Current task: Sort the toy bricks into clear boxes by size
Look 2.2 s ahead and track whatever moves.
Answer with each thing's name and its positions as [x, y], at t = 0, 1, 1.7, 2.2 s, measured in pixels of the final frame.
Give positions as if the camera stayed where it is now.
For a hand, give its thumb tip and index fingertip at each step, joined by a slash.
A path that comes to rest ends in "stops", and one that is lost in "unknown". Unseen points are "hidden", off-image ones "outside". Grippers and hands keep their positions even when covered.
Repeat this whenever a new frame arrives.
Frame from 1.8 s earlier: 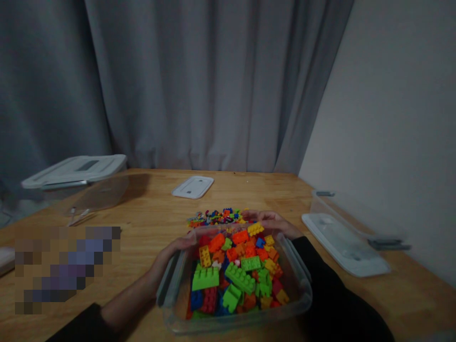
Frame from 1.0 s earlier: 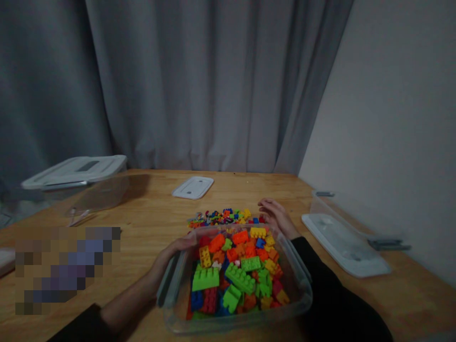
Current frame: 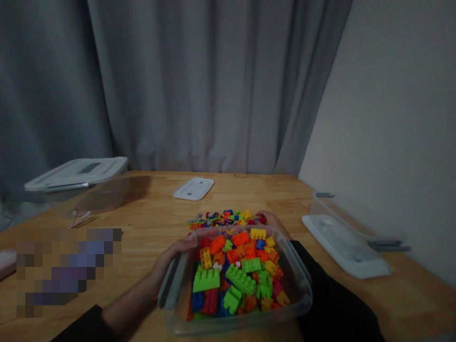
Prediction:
clear plastic box of large toy bricks: [235, 278] [235, 279] [232, 279] [218, 274]
small red toy brick: [262, 219] [263, 216] [262, 212] [240, 192]
left hand: [202, 241]/[214, 234] [200, 243]/[216, 229] [193, 247]/[214, 232] [185, 238]/[207, 224]
right hand: [255, 222]/[255, 216] [257, 217]/[256, 212] [257, 201]/[258, 200] [236, 199]/[234, 188]

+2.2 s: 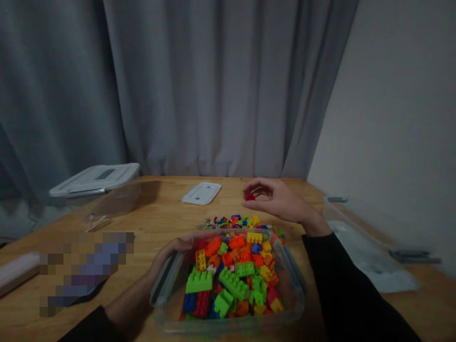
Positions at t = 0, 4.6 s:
right hand: [245, 204]/[243, 192] [277, 221]/[275, 221]

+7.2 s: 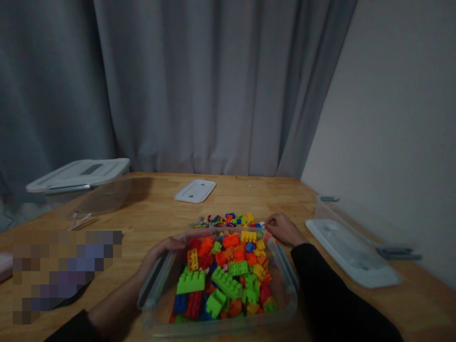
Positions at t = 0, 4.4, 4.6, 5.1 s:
white toy brick: [261, 224] [264, 300] stops

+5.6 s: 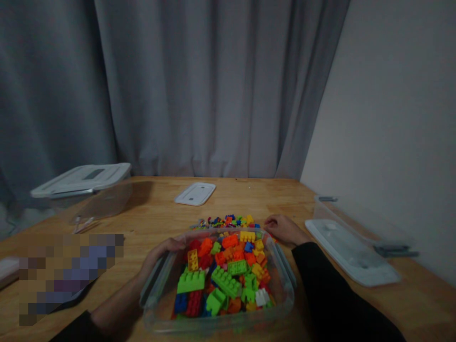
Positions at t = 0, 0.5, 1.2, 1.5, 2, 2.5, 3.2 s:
orange toy brick: [268, 232] [266, 229] [265, 226] [265, 226] [266, 221] [265, 226] [251, 258]
right hand: [267, 229]/[265, 227] [270, 228]/[266, 225] [270, 226]/[264, 221] [270, 226]/[263, 220] [267, 219]/[262, 213] [266, 225]/[261, 215] [268, 214]/[265, 212]

